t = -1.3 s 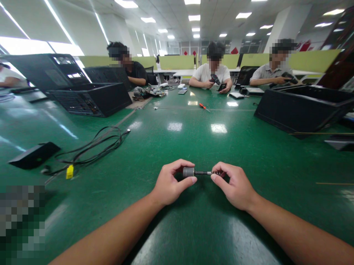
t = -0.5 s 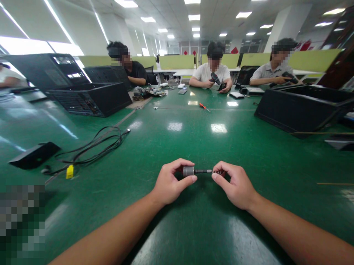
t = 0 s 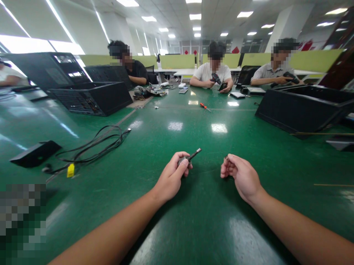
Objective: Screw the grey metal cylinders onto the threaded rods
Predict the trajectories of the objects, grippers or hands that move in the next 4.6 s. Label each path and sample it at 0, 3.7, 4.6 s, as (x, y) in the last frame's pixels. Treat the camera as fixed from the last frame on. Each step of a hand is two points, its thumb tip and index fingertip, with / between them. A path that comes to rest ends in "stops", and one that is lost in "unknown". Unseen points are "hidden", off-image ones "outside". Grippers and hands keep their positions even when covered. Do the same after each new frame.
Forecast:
grey metal cylinder on threaded rod: hidden (124, 200) (198, 179)
left hand: (188, 160)/(191, 156) (134, 204)/(132, 196) (201, 186)/(201, 177)
right hand: (228, 154)/(224, 164) (205, 207)/(197, 193) (209, 189)/(205, 179)

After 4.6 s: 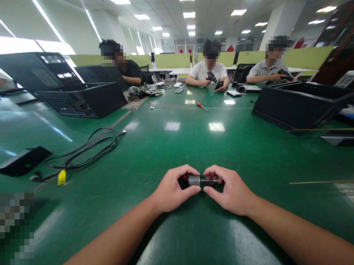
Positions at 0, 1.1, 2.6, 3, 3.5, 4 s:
right hand: (208, 190)/(205, 180) (205, 186)/(202, 183) (206, 184)/(204, 182) stops

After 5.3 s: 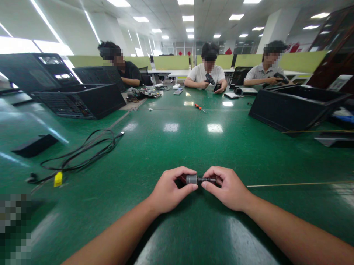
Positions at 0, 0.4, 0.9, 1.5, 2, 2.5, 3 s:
grey metal cylinder on threaded rod: (195, 180) (195, 180) (193, 186) (189, 190) stops
left hand: (197, 186)/(197, 176) (198, 187)/(199, 179) (193, 195)/(195, 186) (188, 197)/(191, 187) stops
right hand: (203, 184)/(204, 183) (204, 185)/(203, 184) (204, 191)/(202, 190) (202, 195)/(200, 194) (203, 195)/(202, 195) (206, 196)/(206, 196) (208, 195)/(207, 196)

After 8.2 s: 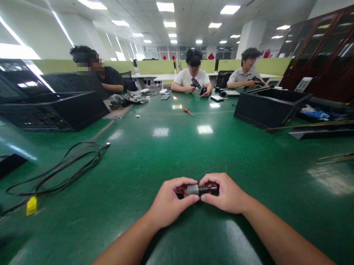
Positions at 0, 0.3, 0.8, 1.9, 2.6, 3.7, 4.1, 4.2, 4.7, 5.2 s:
right hand: (203, 198)/(200, 192) (202, 197)/(200, 193) (202, 195)/(200, 194) (203, 195)/(200, 195) (202, 195)/(201, 194) (202, 193)/(201, 193) stops

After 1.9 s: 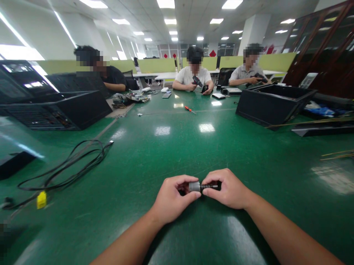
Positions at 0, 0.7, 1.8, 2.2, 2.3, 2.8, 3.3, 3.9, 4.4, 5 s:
left hand: (201, 193)/(199, 182) (200, 193)/(199, 182) (200, 193)/(198, 181) (199, 191)/(197, 180) (199, 192)/(198, 180) (199, 192)/(197, 180) (198, 191)/(196, 179) stops
right hand: (204, 191)/(202, 190) (204, 191)/(202, 190) (203, 188)/(203, 189) (204, 188)/(203, 188) (204, 188)/(203, 188) (205, 188)/(203, 188) (205, 187)/(203, 187) (205, 187)/(204, 186) (205, 186)/(204, 185) (207, 184)/(205, 184)

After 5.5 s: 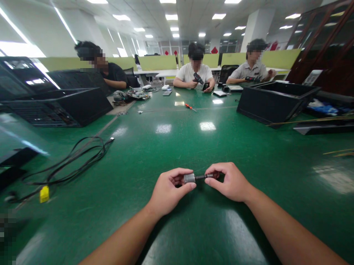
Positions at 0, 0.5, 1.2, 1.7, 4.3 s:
left hand: (196, 185)/(193, 173) (197, 185)/(193, 173) (196, 184)/(193, 173) (196, 184)/(192, 172) (147, 233)/(150, 202)
right hand: (207, 179)/(205, 180) (207, 180)/(206, 180) (209, 179)/(207, 179) (210, 178)/(208, 179) (208, 193)/(203, 191)

